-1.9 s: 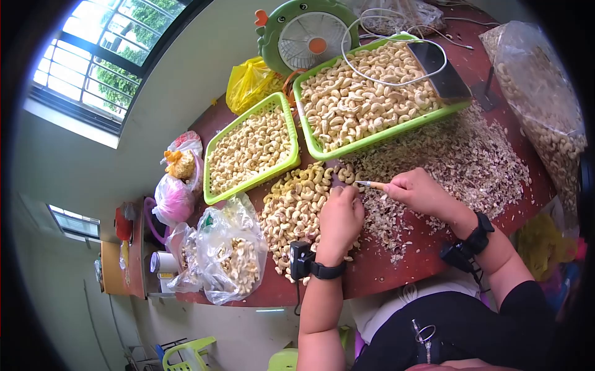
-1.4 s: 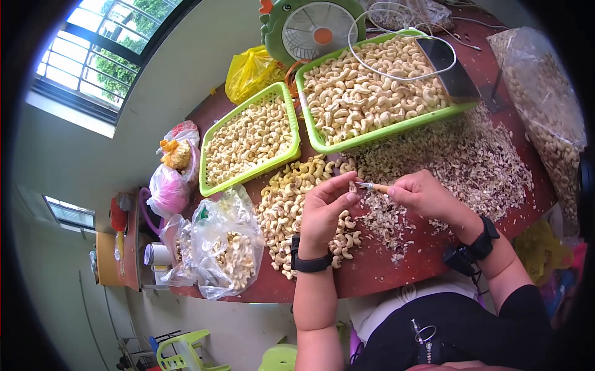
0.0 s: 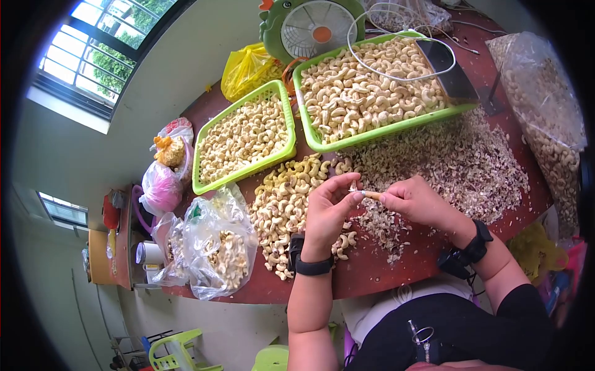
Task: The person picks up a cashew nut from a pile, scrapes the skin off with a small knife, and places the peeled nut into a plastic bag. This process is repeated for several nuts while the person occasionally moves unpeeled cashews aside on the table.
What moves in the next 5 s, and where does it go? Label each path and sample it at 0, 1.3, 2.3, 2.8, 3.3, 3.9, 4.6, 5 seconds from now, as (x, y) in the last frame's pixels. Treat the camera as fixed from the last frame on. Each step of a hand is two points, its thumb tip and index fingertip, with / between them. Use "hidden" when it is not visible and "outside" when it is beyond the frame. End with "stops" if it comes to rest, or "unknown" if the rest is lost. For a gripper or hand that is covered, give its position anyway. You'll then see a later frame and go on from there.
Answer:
small wooden-handled knife: (370, 194) (375, 187) stops
cashew nut: (354, 187) (360, 181) (360, 184) (357, 178) stops
left hand: (362, 194)/(359, 176) (362, 187)/(361, 171) (359, 187)/(354, 178) (355, 185)/(353, 172) (351, 184)/(351, 172) stops
right hand: (383, 200)/(394, 210) (386, 191)/(396, 202) (382, 189)/(389, 200) (383, 189)/(392, 203) stops

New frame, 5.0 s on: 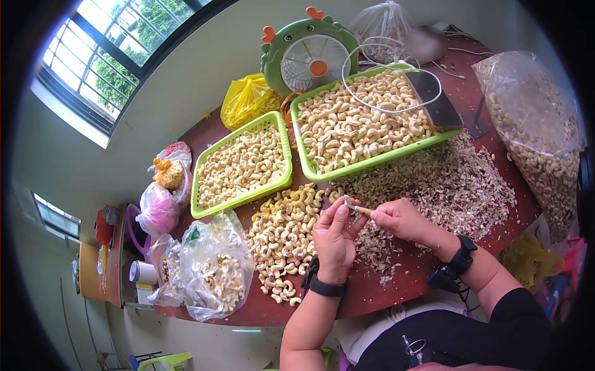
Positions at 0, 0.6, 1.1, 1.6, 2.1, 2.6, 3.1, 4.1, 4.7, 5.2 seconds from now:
left hand: (343, 209)/(344, 199) (345, 212)/(346, 208) (349, 215)/(349, 210) (344, 209)/(346, 202) (344, 210)/(344, 203) (347, 210)/(346, 204) (349, 213)/(345, 206) (344, 209)/(347, 205) (346, 210)/(345, 200) (347, 210)/(345, 200)

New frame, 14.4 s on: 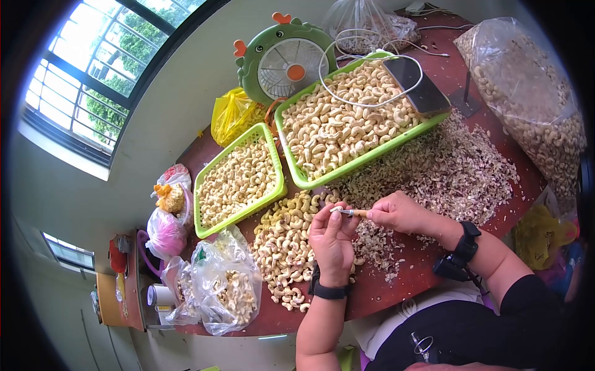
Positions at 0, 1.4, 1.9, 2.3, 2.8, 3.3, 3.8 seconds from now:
cashew nut: (337, 210) (339, 206) (341, 209) (343, 206) (354, 212) (344, 208) (342, 209)
left hand: (336, 214)/(332, 206) (339, 217)/(328, 202) (346, 217)/(332, 207) (344, 215)/(330, 204) (352, 217)/(335, 207) (344, 217)/(328, 205) (344, 219)/(327, 202)

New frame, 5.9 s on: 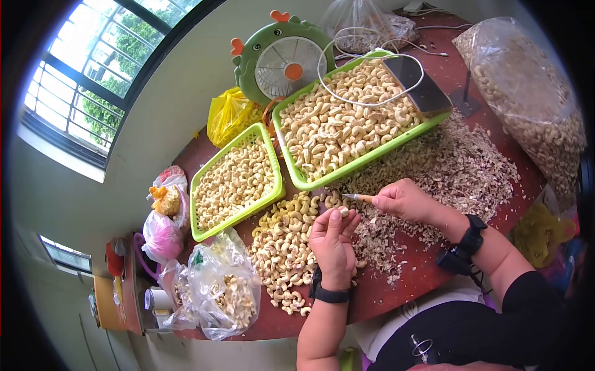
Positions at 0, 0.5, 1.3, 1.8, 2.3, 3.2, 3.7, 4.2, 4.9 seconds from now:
small wooden-handled knife: (363, 198) (366, 189) (364, 199) (365, 197) (361, 205) (359, 215) stops
cashew nut: hidden hidden hidden (349, 209) (341, 211) (336, 211) (339, 214) (333, 211) (336, 208)
left hand: (336, 214)/(335, 210) (332, 214)/(328, 208) (373, 226)/(370, 217) (349, 215)/(348, 209) (340, 216)/(336, 204) (336, 217)/(331, 209) (340, 218)/(333, 211) (333, 217)/(327, 207) (335, 216)/(328, 204)
right hand: (373, 200)/(384, 214) (377, 196)/(387, 207) (375, 204)/(384, 209) (375, 202)/(385, 211) (374, 209)/(385, 217) (370, 219)/(381, 225) (370, 216)/(380, 222) (371, 213)/(381, 222) (369, 214)/(380, 229)

